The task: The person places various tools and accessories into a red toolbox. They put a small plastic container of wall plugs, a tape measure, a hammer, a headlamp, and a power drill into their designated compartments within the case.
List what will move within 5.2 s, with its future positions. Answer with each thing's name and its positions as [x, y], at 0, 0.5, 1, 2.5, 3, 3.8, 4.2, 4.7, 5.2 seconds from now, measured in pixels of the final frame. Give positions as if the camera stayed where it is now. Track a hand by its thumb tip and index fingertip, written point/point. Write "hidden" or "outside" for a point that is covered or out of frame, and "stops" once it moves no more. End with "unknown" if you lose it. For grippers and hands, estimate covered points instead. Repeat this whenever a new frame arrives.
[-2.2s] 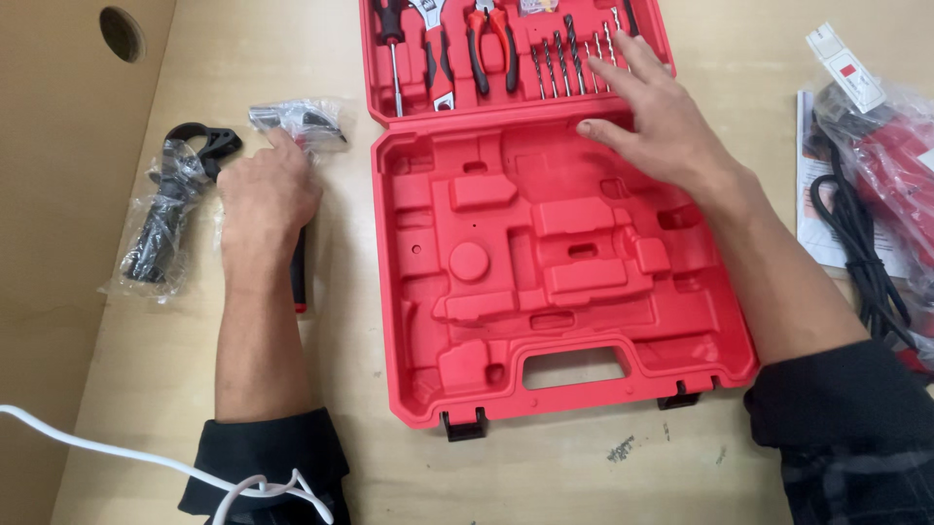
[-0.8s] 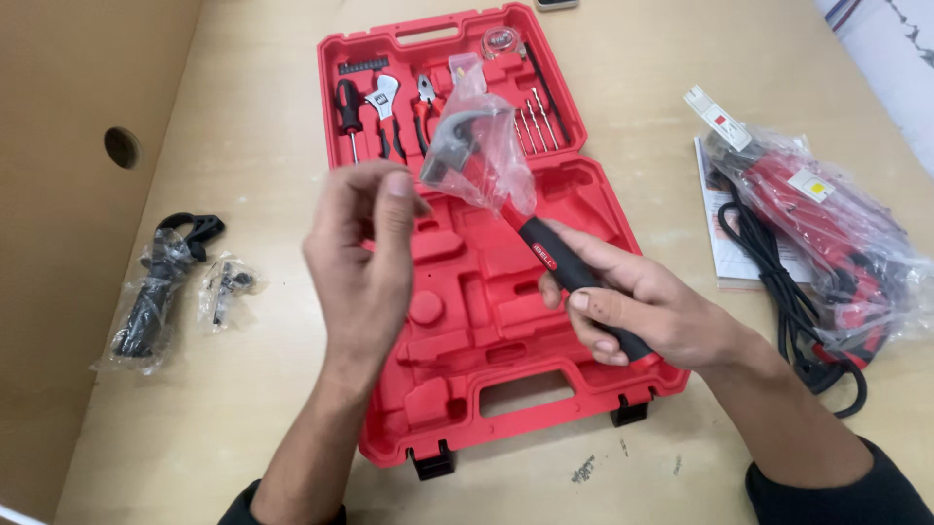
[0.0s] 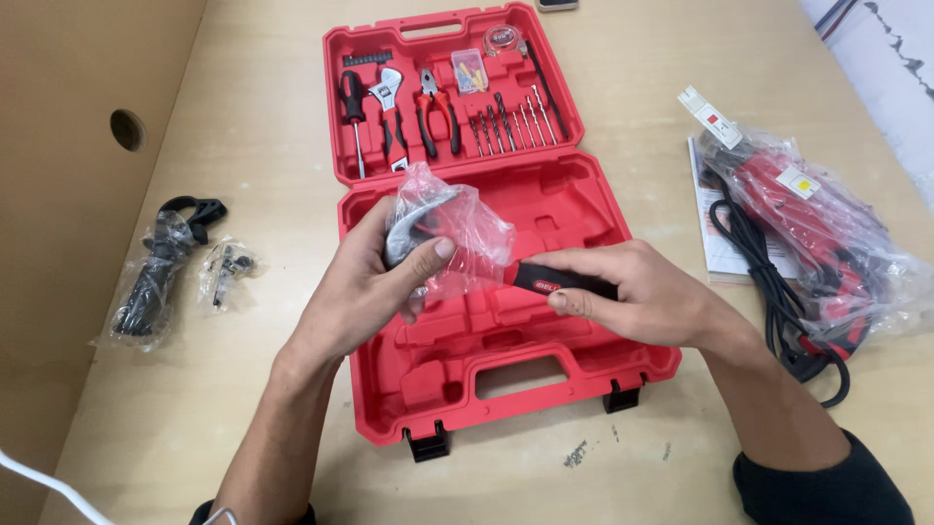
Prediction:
claw hammer with plastic-wrapped head: [514, 273] [511, 280] [494, 263] [497, 308] [486, 342] [469, 349] stops
left hand: [445, 247]/[440, 217] [448, 236]/[430, 172] [415, 211]/[429, 201] [422, 260]/[425, 244] [408, 311]/[398, 291] [390, 330]/[393, 313] [383, 385]/[394, 316] [394, 373]/[389, 348] [384, 393]/[398, 310]
right hand: [557, 302]/[533, 263] [558, 297]/[527, 277] [533, 288]/[506, 269] [541, 338]/[527, 298] [534, 359]/[518, 321] [551, 345]/[519, 321] [585, 330]/[539, 321] [576, 327]/[538, 320] [566, 333]/[536, 326]

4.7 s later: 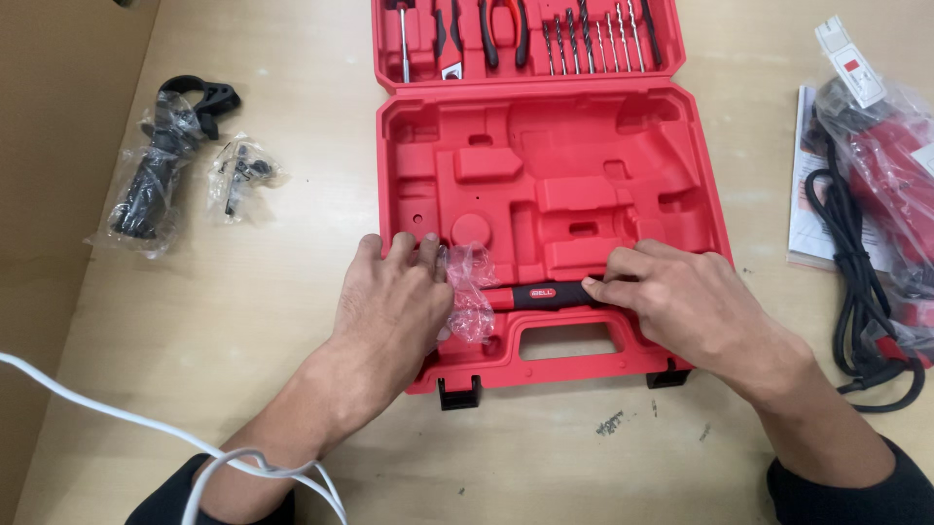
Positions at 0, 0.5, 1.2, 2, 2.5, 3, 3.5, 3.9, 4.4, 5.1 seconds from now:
black drill side handle in plastic wrap: [163, 157] [163, 157] [163, 157] [357, 87] [562, 119] [515, 231] [510, 232] [518, 238] stops
small plastic bag with chuck key: [241, 176] [241, 176] [241, 176] [241, 176] [241, 176] [241, 176] [241, 176] [276, 158] [328, 131] [546, 158]
open red plastic tool case: [533, 90] [533, 90] [530, 94] [511, 93] stops
left hand: [424, 329]/[419, 302] [411, 348]/[430, 259] [341, 170]/[336, 139] [360, 119]/[314, 14] [554, 115]/outside [447, 229]/[465, 202] [447, 258]/[460, 201] [304, 146]/[286, 115] [307, 126]/[314, 117] [529, 172]/[555, 115]
right hand: [630, 296]/[586, 283] [618, 301]/[584, 290] [608, 321]/[564, 305] [573, 260]/[549, 232] [592, 230]/[560, 179] [575, 260]/[550, 218] [570, 259]/[546, 233] [582, 232]/[571, 203] [580, 226]/[568, 184] [567, 206]/[544, 175]

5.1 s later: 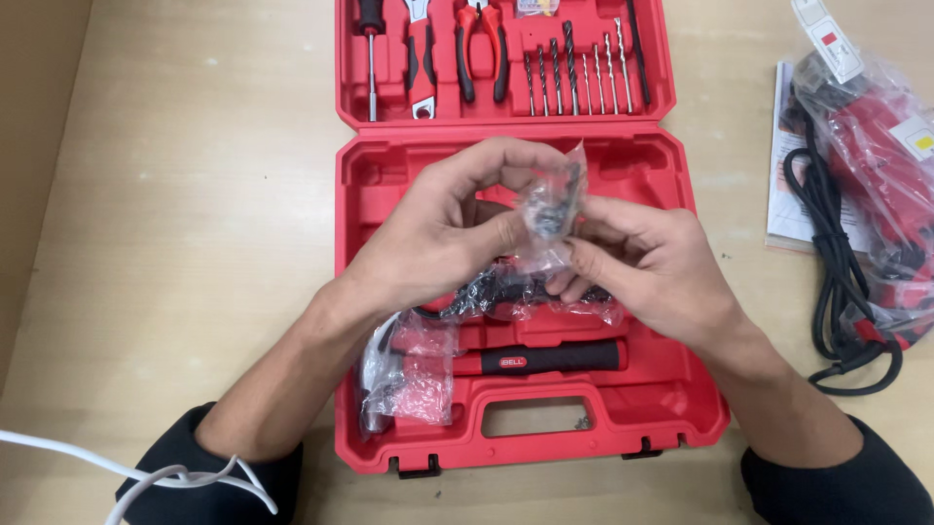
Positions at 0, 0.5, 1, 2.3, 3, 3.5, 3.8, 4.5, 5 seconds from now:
small plastic bag with chuck key: [552, 209] [585, 236] [569, 215] [381, 223] [399, 287] stops
left hand: [532, 223]/[564, 161] [557, 245]/[575, 169] [537, 221]/[542, 203] [370, 195]/[386, 187] [383, 208]/[382, 210] [464, 178]/[454, 120] [348, 68]/outside [439, 104]/[477, 120] [483, 139]/[507, 125]
right hand: [573, 251]/[548, 213] [591, 260]/[588, 283] [595, 247]/[572, 209] [579, 243]/[566, 218] [650, 181]/[641, 157] [649, 200]/[641, 166] [915, 62]/[808, 51] outside [816, 299]/[927, 210]

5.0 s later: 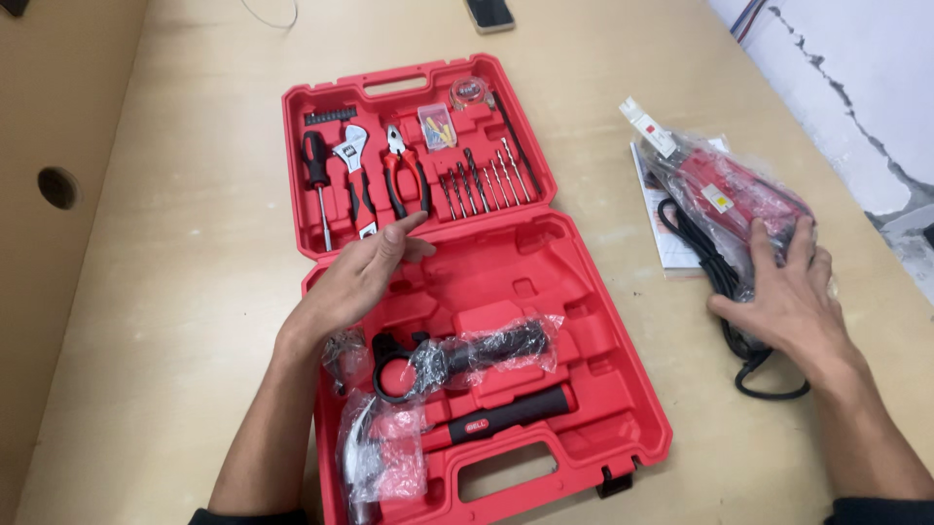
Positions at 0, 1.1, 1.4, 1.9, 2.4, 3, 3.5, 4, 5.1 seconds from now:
red corded power drill in plastic bag: [734, 211] [709, 211] [655, 182] [571, 210] [520, 258] [534, 270] [519, 204] [484, 237] [505, 295]
left hand: [394, 228]/[421, 214] [364, 194]/[410, 208] [361, 191]/[410, 201] [323, 197]/[363, 187] [387, 252]/[406, 218] [434, 343]/[429, 236] [439, 302]/[414, 203] [413, 295]/[413, 223] [425, 319]/[437, 262]
right hand: [710, 307]/[761, 223] [764, 274]/[778, 229] [718, 252]/[711, 205] [651, 279]/[639, 195] [616, 310]/[579, 212] [643, 241]/[603, 233] [564, 326]/[554, 220] [595, 414]/[551, 351] [646, 386]/[623, 379]

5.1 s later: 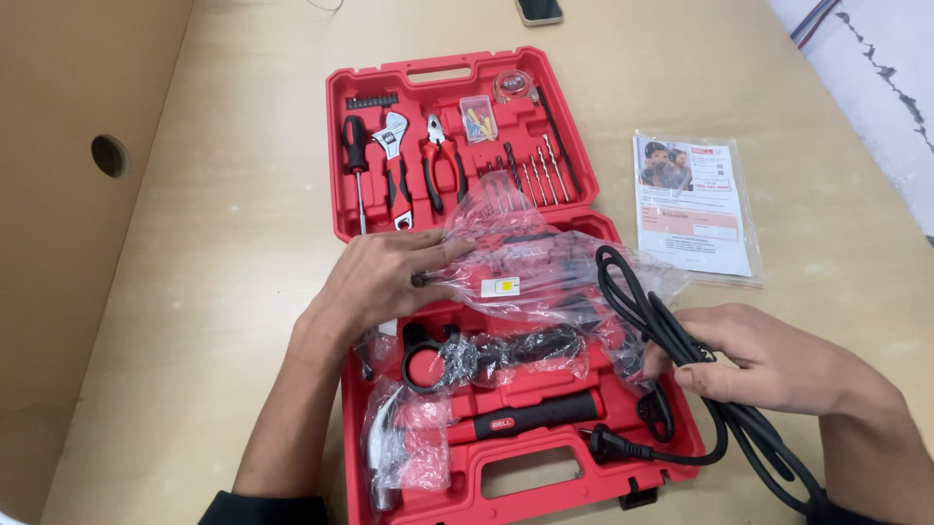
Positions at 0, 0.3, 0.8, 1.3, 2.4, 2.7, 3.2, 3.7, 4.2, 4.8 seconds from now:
red corded power drill in plastic bag: [537, 277] [544, 266] [528, 273] [531, 255] [547, 280] [545, 279] [529, 270] [540, 264] [525, 247] [525, 247]
open red plastic tool case: [471, 227] [471, 227] [471, 227] [471, 227] [471, 227] [471, 227] [471, 227] [471, 227] [452, 198] [459, 198]
left hand: [455, 296]/[471, 239] [462, 284]/[480, 226] [470, 262]/[457, 232] [516, 292]/[554, 262] [499, 313]/[488, 303] [497, 337]/[472, 334] [444, 381]/[478, 346] [419, 345]/[423, 257] [387, 237]/[372, 195] [420, 266]/[417, 227]
right hand: [681, 377]/[655, 368] [673, 373]/[649, 364] [640, 347]/[610, 361] [592, 305]/[580, 338] [534, 432]/[529, 369] [534, 404]/[509, 344] [585, 467]/[522, 383] [596, 445]/[540, 405] [552, 216]/[538, 181] [569, 217]/[564, 197]

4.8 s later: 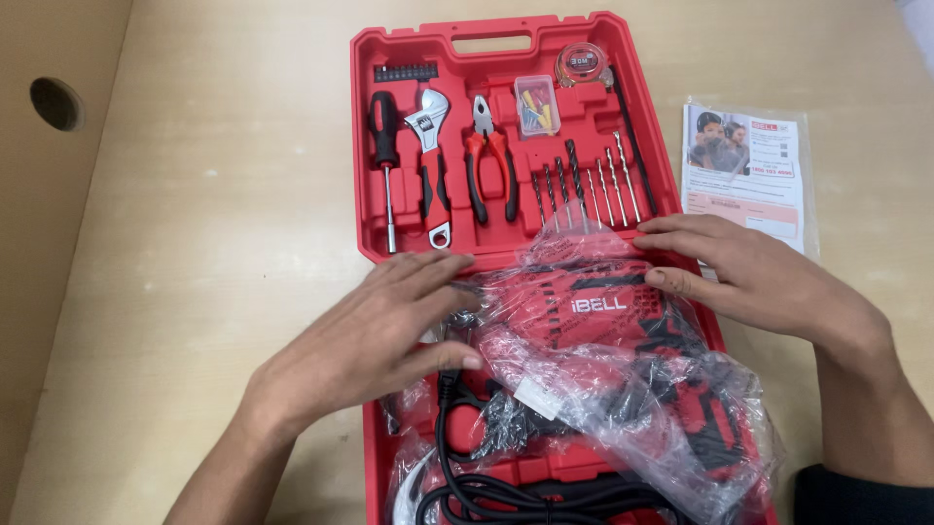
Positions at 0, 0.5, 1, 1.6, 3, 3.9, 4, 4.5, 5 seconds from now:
open red plastic tool case: [525, 258] [530, 261] [534, 255] [522, 234] stops
left hand: [479, 362]/[470, 296] [429, 361]/[437, 292] [429, 359]/[437, 264] [461, 248]/[434, 255] [409, 156]/[401, 114] [440, 245]/[405, 138] [443, 235]/[405, 138] [518, 240]/[520, 188] [519, 247]/[530, 196]
right hand: [656, 279]/[641, 241] [651, 284]/[638, 241] [643, 278]/[643, 238] [631, 256]/[654, 242] [537, 146]/[530, 102] [570, 211]/[562, 156] [574, 214]/[564, 161] [582, 189]/[570, 159] [568, 216]/[552, 190]

